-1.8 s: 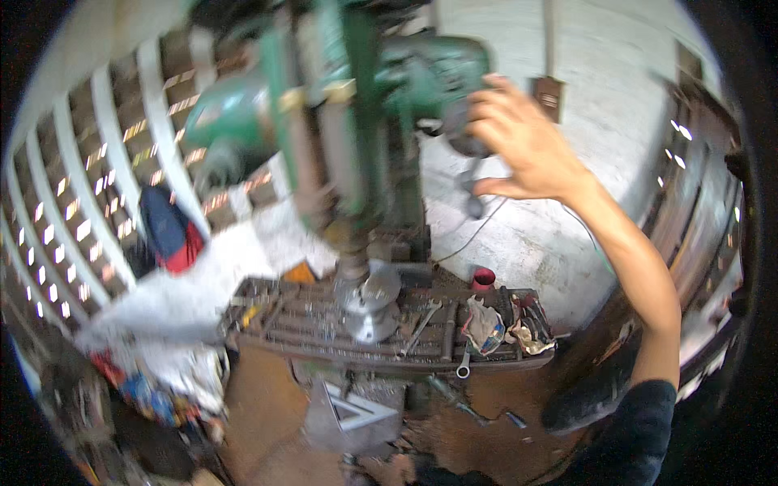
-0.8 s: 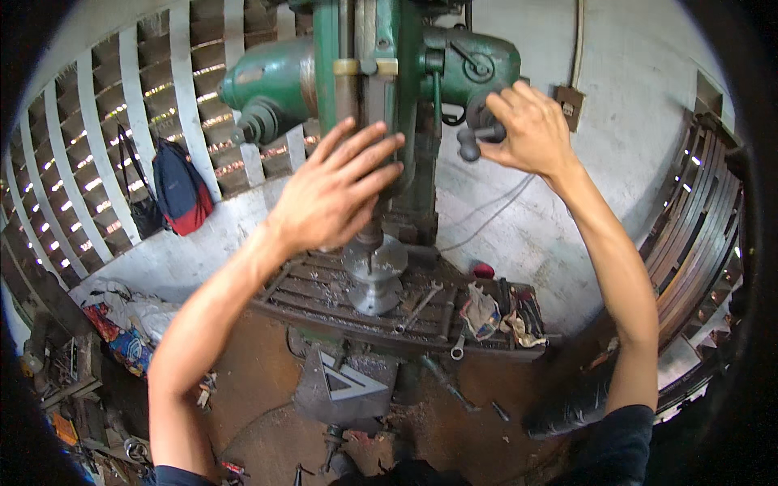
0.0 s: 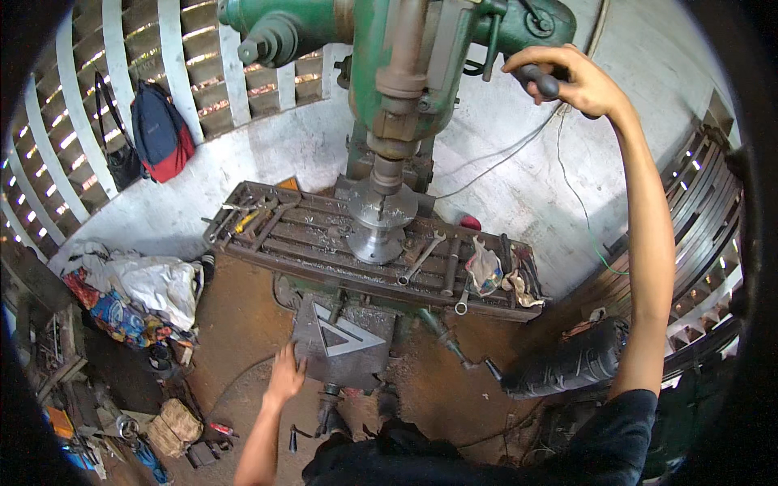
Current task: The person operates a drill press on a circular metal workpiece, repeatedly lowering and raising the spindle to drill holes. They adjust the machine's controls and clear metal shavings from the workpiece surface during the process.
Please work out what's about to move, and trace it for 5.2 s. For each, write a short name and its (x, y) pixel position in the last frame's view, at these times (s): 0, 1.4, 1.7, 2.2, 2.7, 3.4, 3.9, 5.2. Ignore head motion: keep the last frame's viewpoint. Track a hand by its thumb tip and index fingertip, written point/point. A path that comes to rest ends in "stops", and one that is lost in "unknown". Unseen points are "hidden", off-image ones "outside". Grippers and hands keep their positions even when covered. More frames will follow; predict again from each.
dark three-ball feed crank handle: (540, 80) (559, 81) (561, 83) stops
left hand: (304, 361)/(295, 342) (324, 424)/(320, 417) stops
right hand: (541, 90)/(514, 74) (539, 60)/(530, 43) (541, 57)/(532, 40) (539, 72)/(551, 32) (563, 143)/(563, 45) (555, 137)/(573, 46) (532, 123)/(587, 58) (583, 124)/(578, 58)

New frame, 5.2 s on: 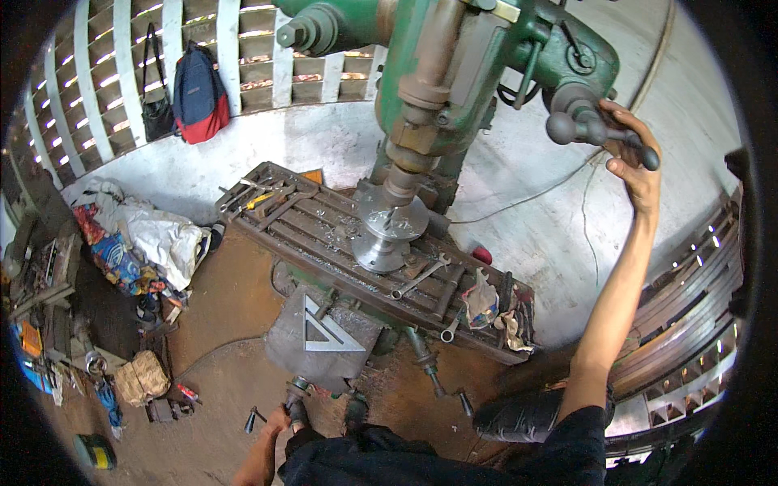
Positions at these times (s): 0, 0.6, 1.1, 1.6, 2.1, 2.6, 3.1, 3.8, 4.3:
right hand: (607, 172)/(614, 101) (585, 141)/(602, 117) (635, 136)/(617, 110) (574, 129)/(560, 85) (575, 117)/(574, 75) (590, 114)/(607, 83) (592, 173)/(589, 95) (579, 164)/(598, 112) (573, 152)/(605, 118)

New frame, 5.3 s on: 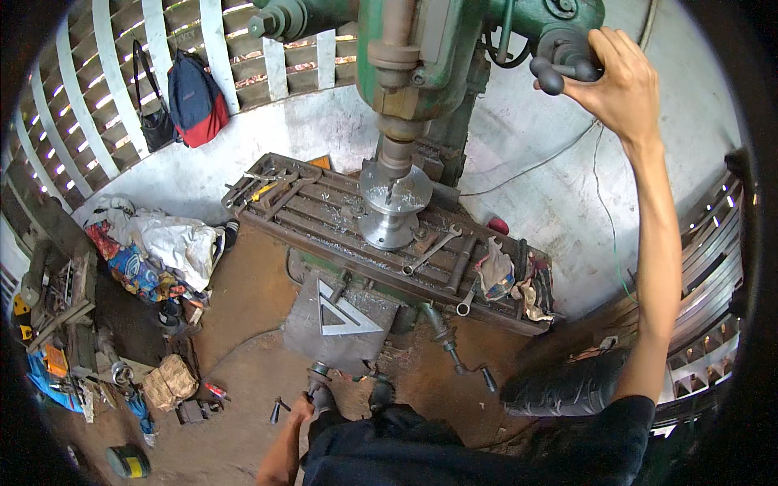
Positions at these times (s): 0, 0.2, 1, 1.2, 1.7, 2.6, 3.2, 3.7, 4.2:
dark three-ball feed crank handle: (571, 70) (575, 65) (566, 52) (573, 52) (586, 70) (593, 76) stops
right hand: (564, 73)/(591, 50) (558, 64)/(595, 51) (550, 55)/(541, 30) (556, 49)/(550, 23) (553, 60)/(548, 14) (588, 56)/(593, 25) (582, 140)/(591, 22) (558, 125)/(607, 36) (543, 103)/(624, 60)

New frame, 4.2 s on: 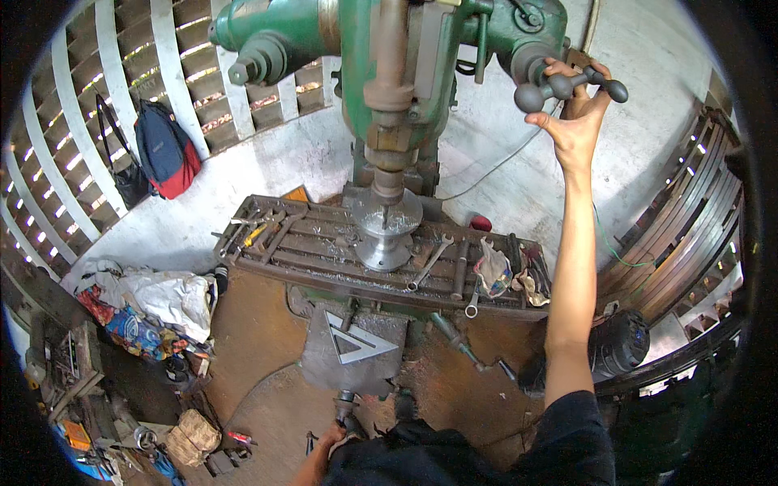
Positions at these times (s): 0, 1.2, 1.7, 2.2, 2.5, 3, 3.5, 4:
right hand: (522, 116)/(590, 63) (560, 102)/(600, 82) (544, 108)/(514, 67) (547, 87)/(529, 47) (546, 75)/(540, 33) (539, 78)/(530, 45) (547, 62)/(548, 24) (549, 77)/(551, 63)

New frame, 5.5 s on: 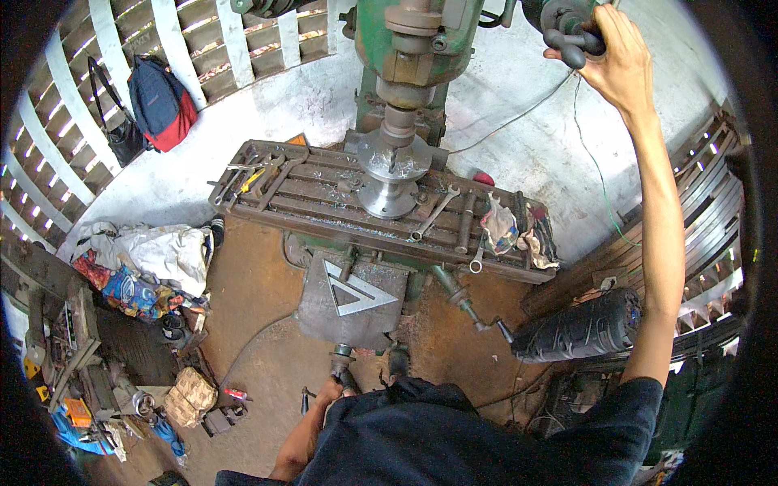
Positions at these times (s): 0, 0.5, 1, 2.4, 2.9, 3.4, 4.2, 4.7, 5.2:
right hand: (559, 54)/(594, 33) (550, 27)/(601, 36) (571, 49)/(561, 10) (572, 28)/outside (578, 31)/(602, 1) (586, 100)/(617, 2) (554, 78)/(638, 28) (538, 43)/(637, 45) (654, 30)/(642, 5)

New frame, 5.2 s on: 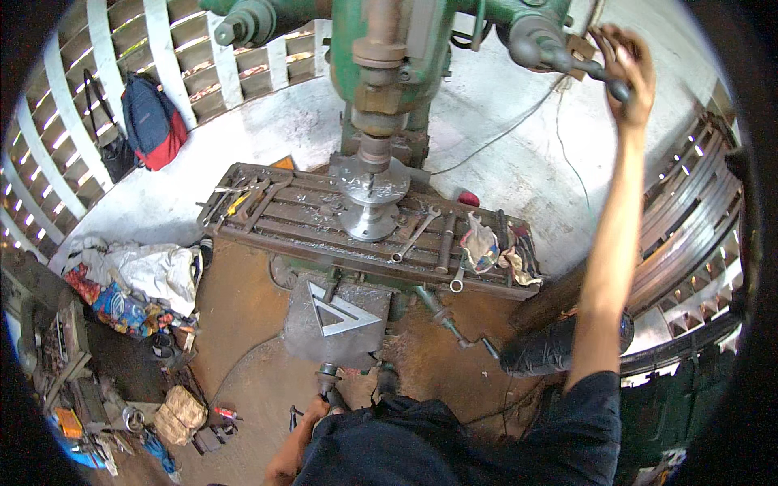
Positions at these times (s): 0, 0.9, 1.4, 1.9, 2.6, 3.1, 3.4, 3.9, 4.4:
dark three-ball feed crank handle: (563, 60) (560, 55) (563, 57) (563, 59) (560, 60) (561, 59) (563, 58) (565, 48) (542, 39)
right hand: (625, 39)/(614, 15) (540, 42)/(529, 10) (556, 27)/(558, 3) (554, 44)/(563, 12) (549, 97)/(555, 43) (525, 72)/(560, 42) (554, 60)/(569, 33) (546, 50)/(577, 55) (523, 52)/(507, 22)

